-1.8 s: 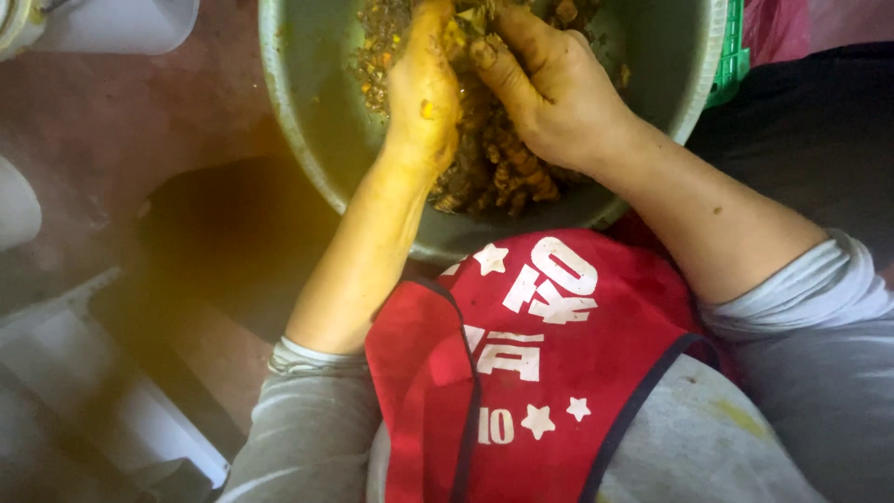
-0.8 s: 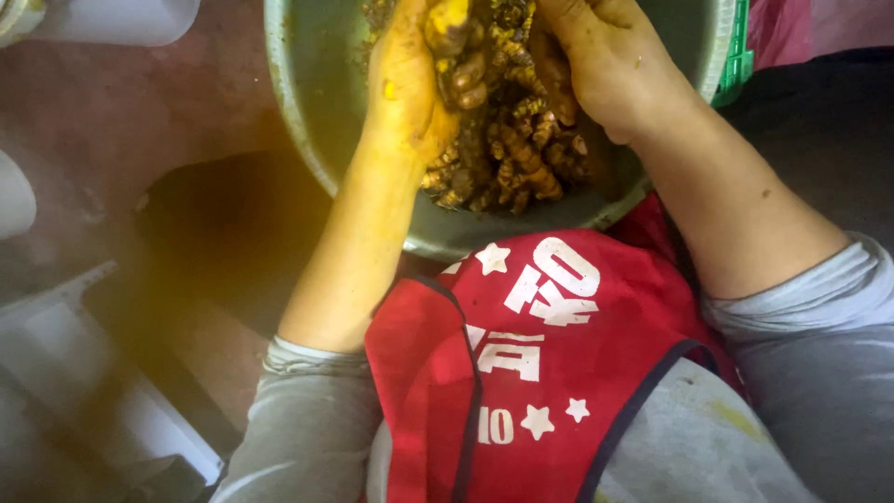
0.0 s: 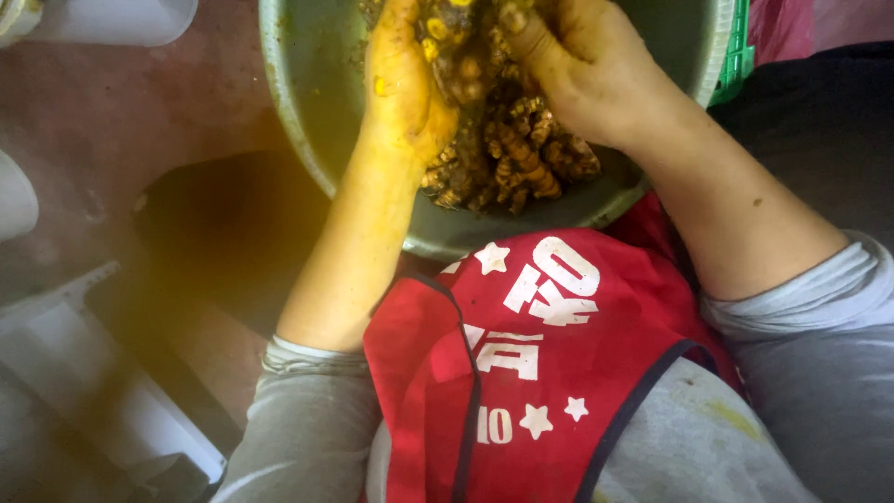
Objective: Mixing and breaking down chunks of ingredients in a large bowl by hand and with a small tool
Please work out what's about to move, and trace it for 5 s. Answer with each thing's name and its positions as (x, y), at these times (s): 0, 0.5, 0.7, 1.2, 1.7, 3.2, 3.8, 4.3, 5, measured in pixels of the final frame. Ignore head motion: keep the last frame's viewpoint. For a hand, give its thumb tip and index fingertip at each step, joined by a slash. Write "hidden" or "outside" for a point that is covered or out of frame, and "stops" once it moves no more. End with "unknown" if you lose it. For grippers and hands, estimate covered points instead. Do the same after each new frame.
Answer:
knobbly turmeric root: (453, 42) (461, 25) (467, 26) (464, 26) (461, 27) (451, 34) (455, 29) (455, 31) (453, 19)
small knife: hidden (499, 21) (492, 21) hidden hidden hidden hidden hidden outside
left hand: outside outside outside (439, 3)/outside (440, 6)/outside outside/(438, 25) (425, 3)/outside outside/(438, 9) outside
right hand: (507, 11)/(493, 24) (486, 47)/outside (486, 46)/(459, 13) (493, 24)/(465, 29) (481, 65)/(467, 1) (479, 53)/(459, 10) (478, 37)/(447, 14) (509, 8)/(505, 37) (503, 4)/(497, 23)

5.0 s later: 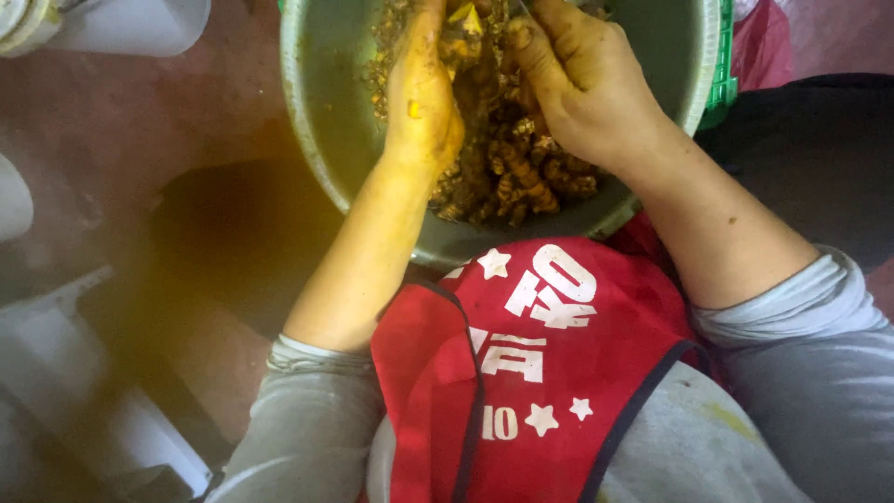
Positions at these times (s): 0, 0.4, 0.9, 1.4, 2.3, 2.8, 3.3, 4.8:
knobbly turmeric root: (465, 39) (471, 41) (478, 38) (483, 41) (487, 41) (480, 41) (474, 30) (472, 39)
small knife: (524, 10) (501, 26) (501, 29) (505, 35) (505, 36) (490, 55) hidden (497, 50)
left hand: outside (454, 41)/outside (457, 11)/outside (460, 26)/outside (463, 28)/outside (447, 8)/(478, 32) (431, 12)/outside (432, 35)/outside
right hand: (516, 27)/(508, 44) (476, 65)/(513, 66) (478, 67)/(503, 64) (480, 70)/(496, 35) (484, 67)/(494, 42) (481, 77)/(508, 91) (481, 46)/(515, 60) (479, 65)/(521, 91)

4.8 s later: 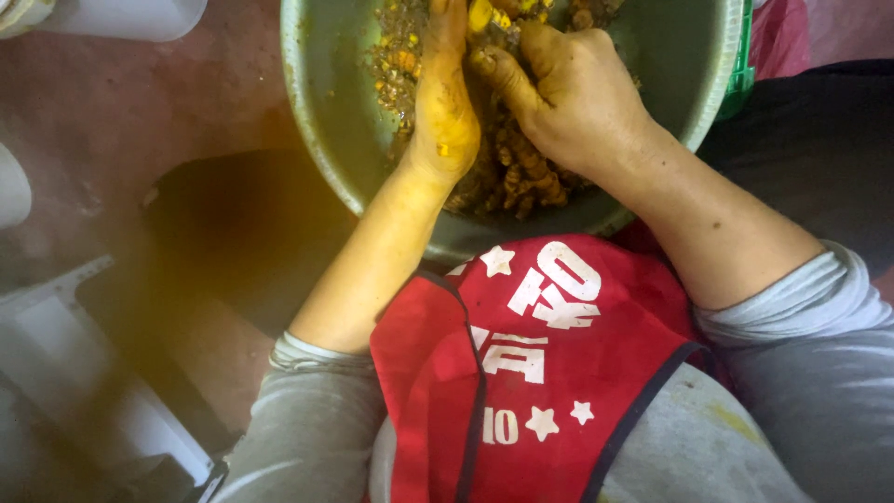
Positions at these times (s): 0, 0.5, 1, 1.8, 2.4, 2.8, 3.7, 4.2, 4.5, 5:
knobbly turmeric root: (482, 25) (489, 23) (499, 22) (502, 21) (504, 18) (504, 13) (506, 17) (492, 17) (508, 9) (509, 6)
small knife: (508, 38) (521, 20) hidden hidden hidden hidden (517, 29) (516, 9) (533, 9) (531, 6)
left hand: (440, 20)/outside outside/(499, 2) (477, 3)/outside (466, 10)/(516, 2) (482, 15)/(507, 13) (482, 18)/outside (479, 0)/outside (464, 34)/outside (491, 5)/outside outside
right hand: (489, 53)/(532, 82) (496, 60)/(526, 62) (493, 44)/(527, 44) (498, 48)/(542, 72) (502, 48)/(537, 46) (503, 52)/(536, 50) (506, 45)/(542, 71) (500, 51)/outside (517, 34)/(551, 40) (513, 39)/(541, 36)

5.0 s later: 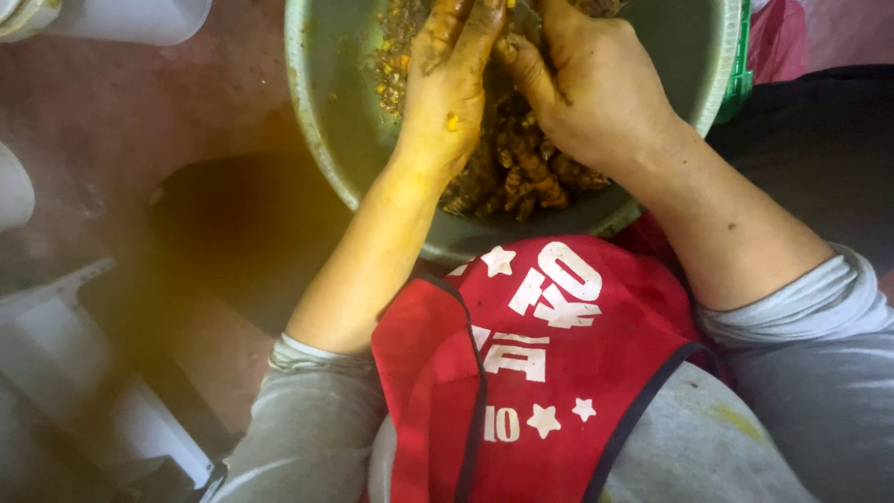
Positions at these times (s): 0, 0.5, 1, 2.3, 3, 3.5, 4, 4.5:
knobbly turmeric root: (507, 14) (489, 20) (476, 29) (506, 40) hidden hidden hidden hidden
left hand: outside outside (446, 34)/outside (467, 21)/outside (508, 9)/outside (499, 12)/outside stops
right hand: (511, 46)/(538, 42) (510, 42)/(532, 34) (503, 62)/(540, 43) (504, 70)/(535, 29) (507, 68)/(517, 41) (502, 63)/(529, 54) (501, 62)/(535, 56) (503, 64)/(525, 54)

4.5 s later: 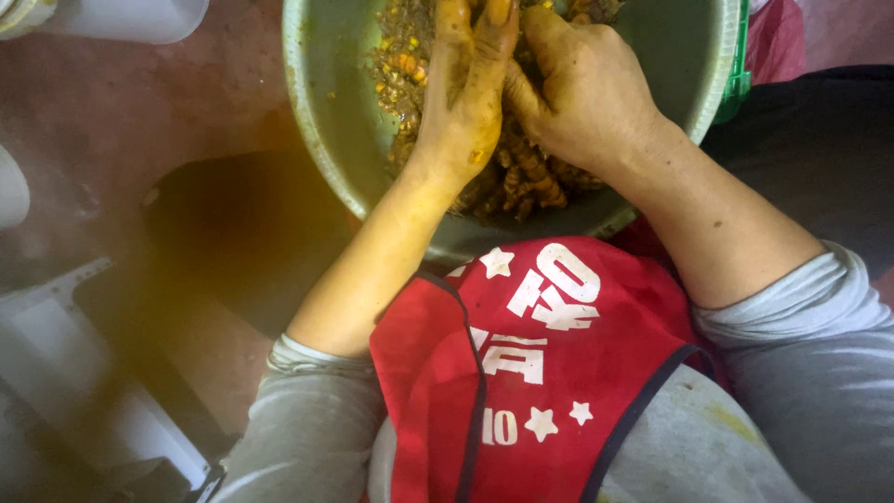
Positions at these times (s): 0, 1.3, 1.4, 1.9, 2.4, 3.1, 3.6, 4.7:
left hand: (499, 6)/outside (503, 14)/outside (500, 11)/outside (494, 11)/outside (486, 8)/outside (476, 7)/outside (477, 76)/(509, 12) (486, 19)/outside
right hand: (503, 63)/(525, 52) (506, 64)/(523, 46) (504, 65)/(524, 52) (499, 61)/(535, 55) (503, 52)/(540, 53) (497, 58)/(526, 27) (517, 42)/(527, 37) (499, 50)/(523, 28)

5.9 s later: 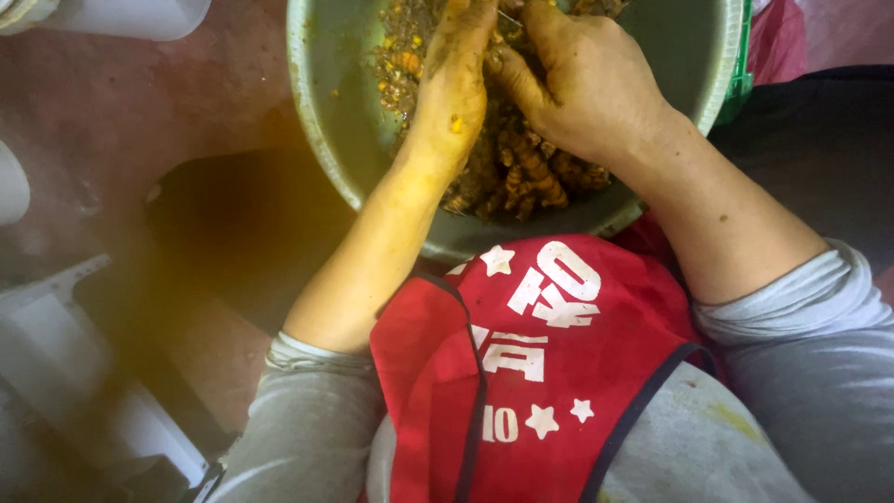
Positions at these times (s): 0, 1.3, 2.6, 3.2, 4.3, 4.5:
knobbly turmeric root: (496, 38) (484, 38) (485, 25) (486, 32) (475, 22) (479, 15)
left hand: outside (476, 22)/outside outside outside outside outside
right hand: (500, 55)/(526, 39) (490, 53)/(505, 22) (485, 55)/(518, 62) (493, 73)/(539, 35) (498, 52)/(523, 65) (511, 58)/(539, 56)

